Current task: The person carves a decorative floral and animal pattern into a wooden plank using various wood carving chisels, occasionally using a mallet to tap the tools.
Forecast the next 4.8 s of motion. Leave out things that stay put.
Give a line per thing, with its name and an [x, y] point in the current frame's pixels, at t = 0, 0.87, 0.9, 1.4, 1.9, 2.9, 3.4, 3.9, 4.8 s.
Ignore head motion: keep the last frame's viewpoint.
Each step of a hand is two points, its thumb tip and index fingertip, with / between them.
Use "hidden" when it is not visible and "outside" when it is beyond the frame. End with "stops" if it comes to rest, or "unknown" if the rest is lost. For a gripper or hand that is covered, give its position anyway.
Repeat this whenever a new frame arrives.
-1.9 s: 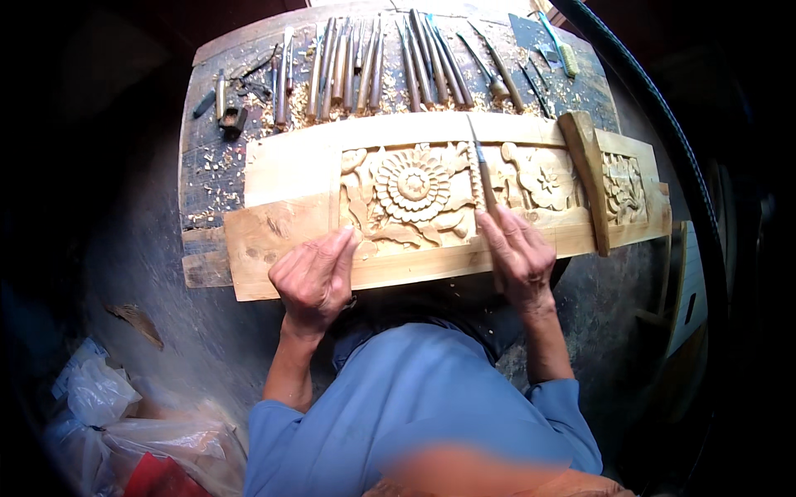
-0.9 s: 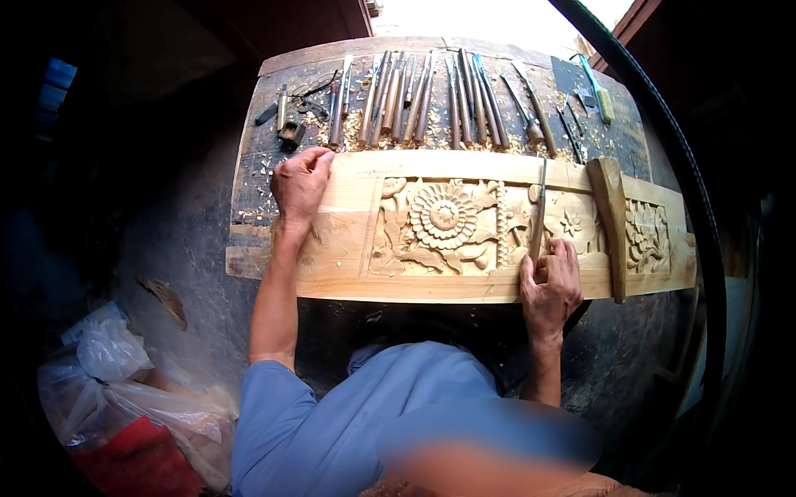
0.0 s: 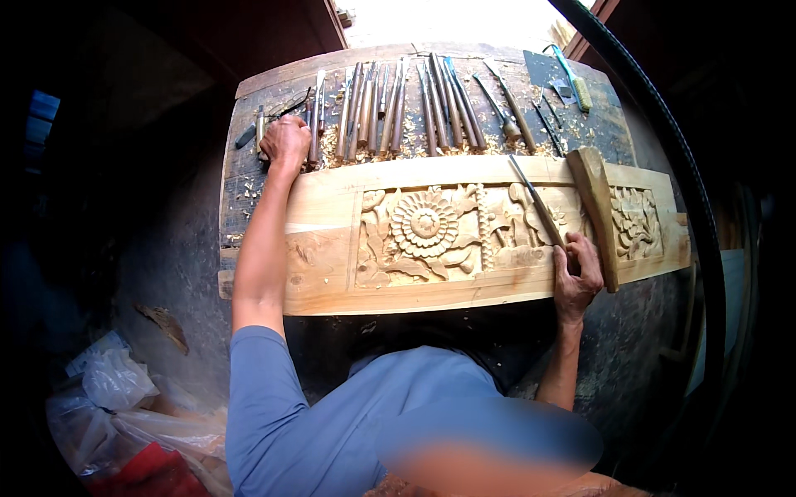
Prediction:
short chisel with reddish-brown handle: [307, 114] [233, 141] [232, 142] [259, 145] [380, 278] [372, 259] [366, 258] stops
left hand: [303, 127]/[304, 125] [238, 133]/[243, 133] [239, 134]/[244, 134] [273, 141]/[273, 143] [378, 274]/[380, 255] [367, 275]/[371, 254] [361, 273]/[368, 253] [364, 272]/[368, 254] [365, 278]/[372, 259]

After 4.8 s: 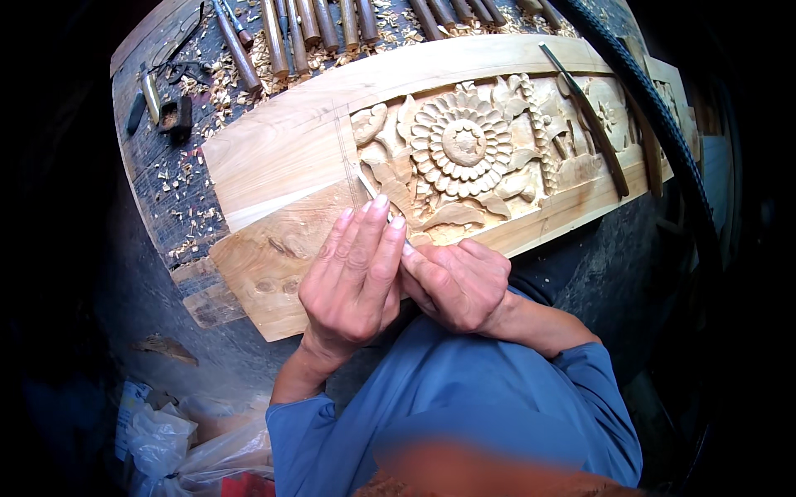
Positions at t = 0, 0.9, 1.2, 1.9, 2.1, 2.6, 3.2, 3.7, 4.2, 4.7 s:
short chisel with reddish-brown handle: [392, 219] [396, 262] [274, 182] [305, 164] [307, 158] [316, 144] hidden hidden hidden hidden
wooden club mallet: [645, 124] [645, 124] [642, 109] [640, 87] [675, 103] [449, 51] [474, 117] [463, 124] [502, 163] [465, 133]
left hand: [393, 251]/[397, 222] [384, 256]/[391, 236] [316, 186]/[310, 167] [339, 168]/[327, 159] [343, 164]/[332, 155] [344, 152]/[333, 154] [342, 158]/[328, 148] [330, 159]/[320, 147] [341, 161]/[330, 151] [325, 169]/[320, 161]
right hand: [409, 262]/[415, 255] [415, 313]/[416, 281] [625, 111]/[652, 94] [638, 92]/[649, 83] [702, 129]/[676, 89] [549, 98]/[591, 18] [489, 105]/[429, 47] [499, 116]/[478, 52] [494, 136]/[376, 85] [497, 116]/[468, 55]

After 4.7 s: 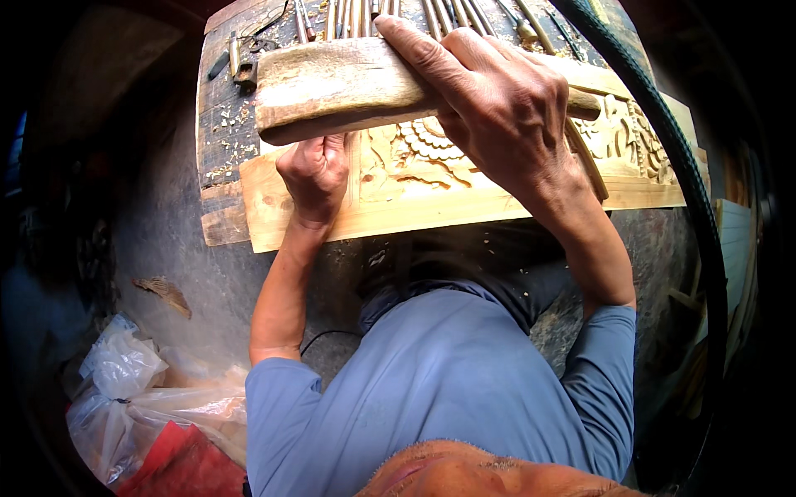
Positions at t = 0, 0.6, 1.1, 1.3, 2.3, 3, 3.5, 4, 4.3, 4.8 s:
short chisel with reddish-brown handle: hidden hidden hidden hidden hidden hidden hidden [307, 114] [312, 116] [379, 8]
wooden club mallet: [408, 82] [393, 89] [420, 86] [433, 86] [436, 76] [428, 66] [412, 75] [552, 77] [653, 134] [649, 151]
left hand: [342, 132]/[339, 124] [345, 133]/[342, 123] [342, 129]/[339, 119] [344, 126]/[341, 117] [345, 120]/[341, 108] [352, 120]/[346, 110] [352, 122]/[347, 112] [331, 120]/[322, 112] [303, 114]/[306, 96] [367, 6]/[377, 6]
right hand: [433, 75]/[383, 26] [420, 85]/[370, 32] [426, 79]/[406, 36] [428, 83]/[410, 36] [439, 84]/[405, 24] [439, 61]/[413, 18] [418, 81]/[422, 56] [546, 79]/[554, 40] [633, 126]/[656, 115] [589, 69]/[593, 69]

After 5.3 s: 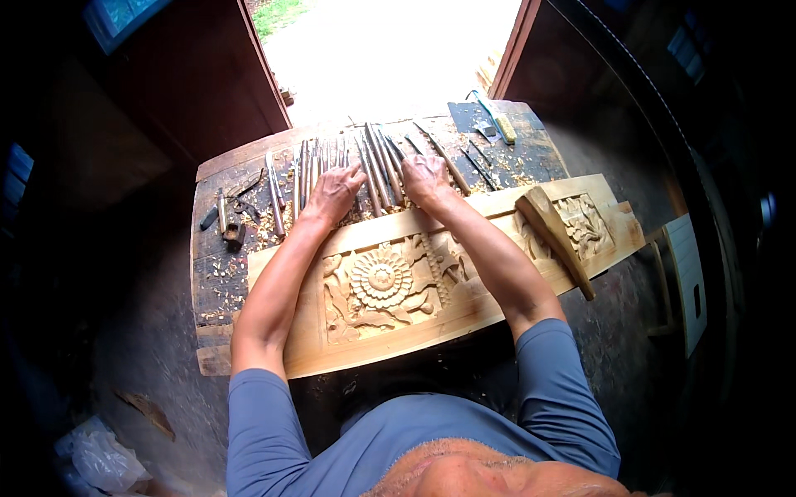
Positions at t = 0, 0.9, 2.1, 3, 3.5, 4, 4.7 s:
short chisel with reddish-brown handle: [346, 159] hidden [356, 190] stops
long narrow-bladed wood-handled chisel: [400, 159] [307, 175] [368, 344] [355, 333] stops
left hand: [349, 178]/[357, 179] [406, 318]/[422, 306] [360, 336]/[366, 311] [354, 331]/[357, 305] stops
right hand: [411, 176]/[411, 178] [320, 177]/[308, 171] [405, 386]/[400, 362] [389, 384]/[383, 359] [388, 380]/[381, 356] [389, 376]/[378, 359] [393, 378]/[376, 366]

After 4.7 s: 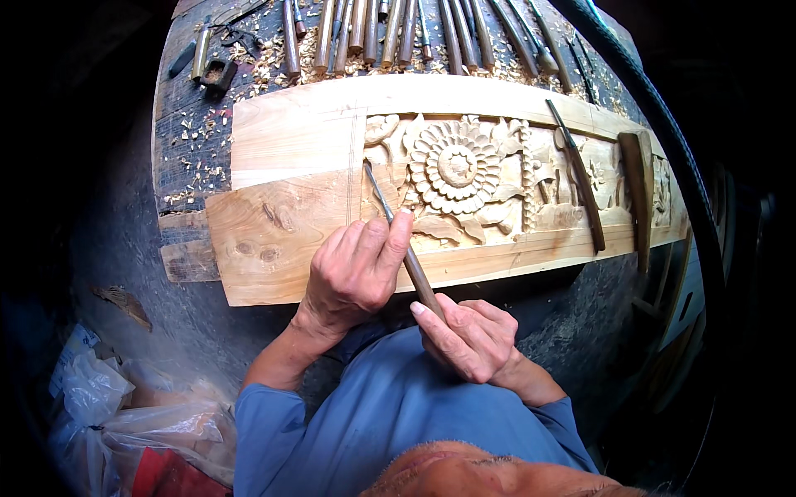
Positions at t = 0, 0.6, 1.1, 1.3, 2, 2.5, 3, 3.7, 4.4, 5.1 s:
long narrow-bladed wood-handled chisel: [410, 260] [406, 259] [413, 267] [411, 262] [449, 299] [486, 189] [479, 174] [486, 217] [473, 230] [471, 235]
left hand: [394, 245]/[406, 208] [392, 243]/[402, 203] [398, 254]/[408, 221] [397, 250]/[407, 217] [427, 277]/[427, 246] [441, 242]/[424, 199] [440, 242]/[425, 210] [447, 248]/[428, 208] [439, 254]/[419, 218] [434, 250]/[417, 217]
right hand: [436, 315]/[424, 304] [428, 316]/[412, 305] [430, 323]/[422, 315] [423, 323]/[421, 309] [452, 343]/[446, 296] [507, 192]/[482, 184] [508, 169]/[479, 163] [497, 224]/[479, 204] [484, 242]/[467, 212] [480, 254]/[467, 230]

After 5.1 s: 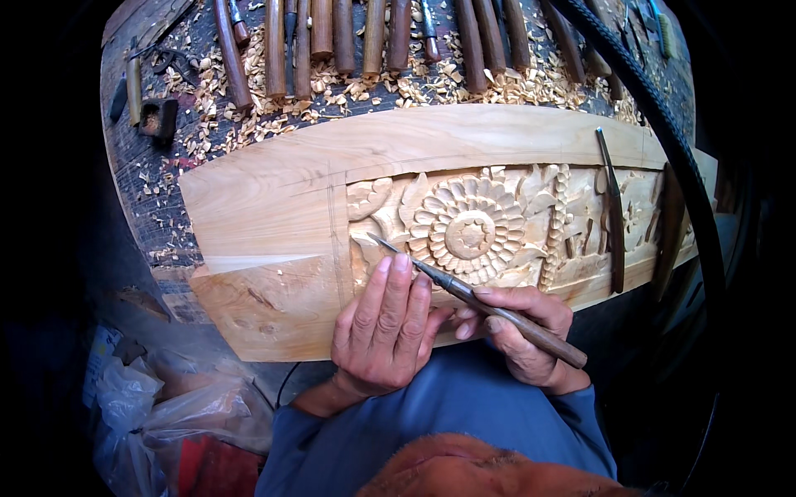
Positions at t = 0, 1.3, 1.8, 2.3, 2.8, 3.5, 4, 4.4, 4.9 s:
long narrow-bladed wood-handled chisel: [480, 299] [486, 288] [489, 283] [484, 280] [516, 280] [552, 280] [543, 278] [536, 315] [610, 81]
left hand: [438, 309]/[420, 277] [439, 306]/[423, 276] [444, 306]/[428, 273] [444, 333]/[434, 308] [443, 364]/[432, 346] [347, 362]/[332, 339] [356, 351]/[338, 339] [476, 483]/outside [498, 341]/[497, 338]
right hand: [486, 325]/[475, 291] [500, 313]/[482, 279] [511, 300]/[488, 269] [527, 293]/[495, 267] [548, 304]/[529, 268] [512, 295]/[526, 288] [522, 277]/[526, 274] [516, 309]/[520, 321] [605, 66]/[587, 34]

